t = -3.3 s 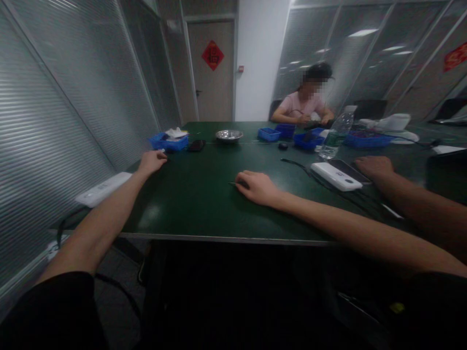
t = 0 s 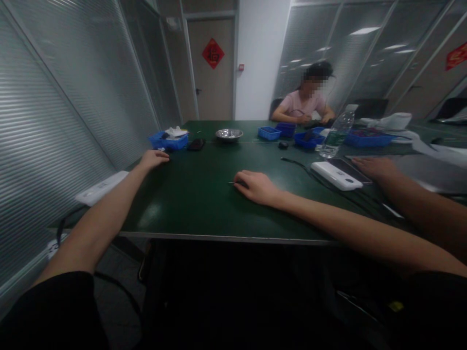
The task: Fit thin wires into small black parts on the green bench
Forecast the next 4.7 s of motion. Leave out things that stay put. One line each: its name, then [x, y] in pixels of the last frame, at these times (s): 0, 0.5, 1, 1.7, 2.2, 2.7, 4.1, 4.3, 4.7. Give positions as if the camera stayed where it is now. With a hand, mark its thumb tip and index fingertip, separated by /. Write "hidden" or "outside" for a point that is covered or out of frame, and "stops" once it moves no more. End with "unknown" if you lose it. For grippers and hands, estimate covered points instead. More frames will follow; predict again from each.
small black part: hidden hidden [182, 162] [226, 182] [229, 184] [229, 184] hidden hidden hidden
small black part: hidden hidden hidden hidden hidden hidden hidden [187, 162] [227, 181]

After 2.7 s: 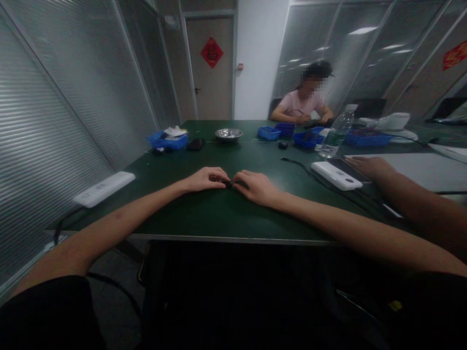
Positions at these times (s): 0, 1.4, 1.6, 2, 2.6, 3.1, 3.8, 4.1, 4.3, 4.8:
small black part: hidden hidden [187, 162] [228, 181] [226, 181] [227, 182] [228, 182] [217, 172] [194, 157] hidden

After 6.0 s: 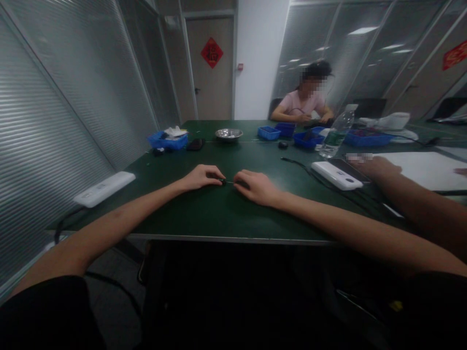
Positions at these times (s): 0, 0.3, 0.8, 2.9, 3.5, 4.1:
small black part: hidden hidden hidden hidden [200, 165] [225, 182]

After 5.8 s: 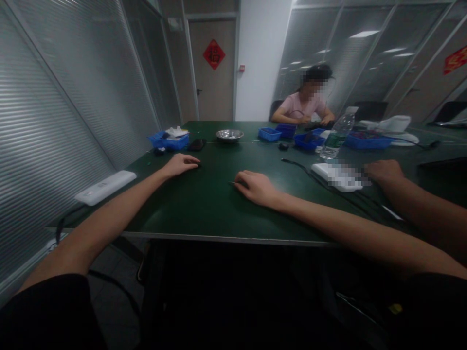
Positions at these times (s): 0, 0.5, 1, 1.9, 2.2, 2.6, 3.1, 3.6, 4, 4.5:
small black part: hidden hidden [183, 161] [229, 186] [229, 185] [224, 181] [190, 162] hidden hidden hidden
left hand: [197, 167]/[200, 163] [171, 159]/[170, 158] [184, 163]/[184, 161] [226, 189]/[230, 185] [226, 190]/[232, 182] [222, 183]/[225, 181] [190, 164]/[191, 160] unknown

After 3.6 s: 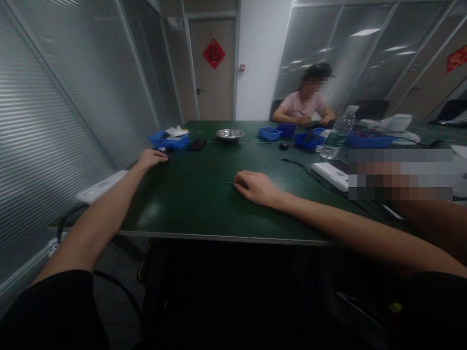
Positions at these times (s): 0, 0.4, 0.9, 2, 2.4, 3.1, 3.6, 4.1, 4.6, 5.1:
small black part: hidden hidden [221, 181] [228, 185] [228, 185] [225, 182] [225, 182] [199, 165] hidden hidden

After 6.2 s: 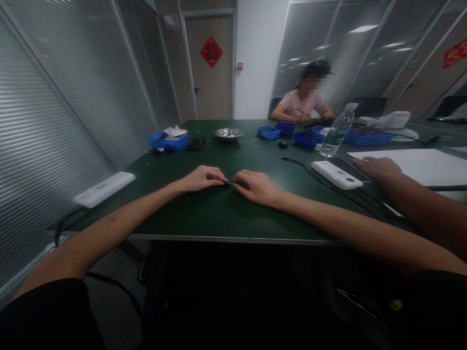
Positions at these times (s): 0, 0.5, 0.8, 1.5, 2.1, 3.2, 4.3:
small black part: [226, 183] [229, 185] [229, 185] [202, 166] hidden hidden hidden
left hand: [223, 185]/[229, 184] [225, 187]/[232, 184] [226, 187]/[231, 186] [201, 166]/[203, 165] [207, 166]/[209, 167] [188, 159]/[190, 160] [165, 157]/[166, 157]

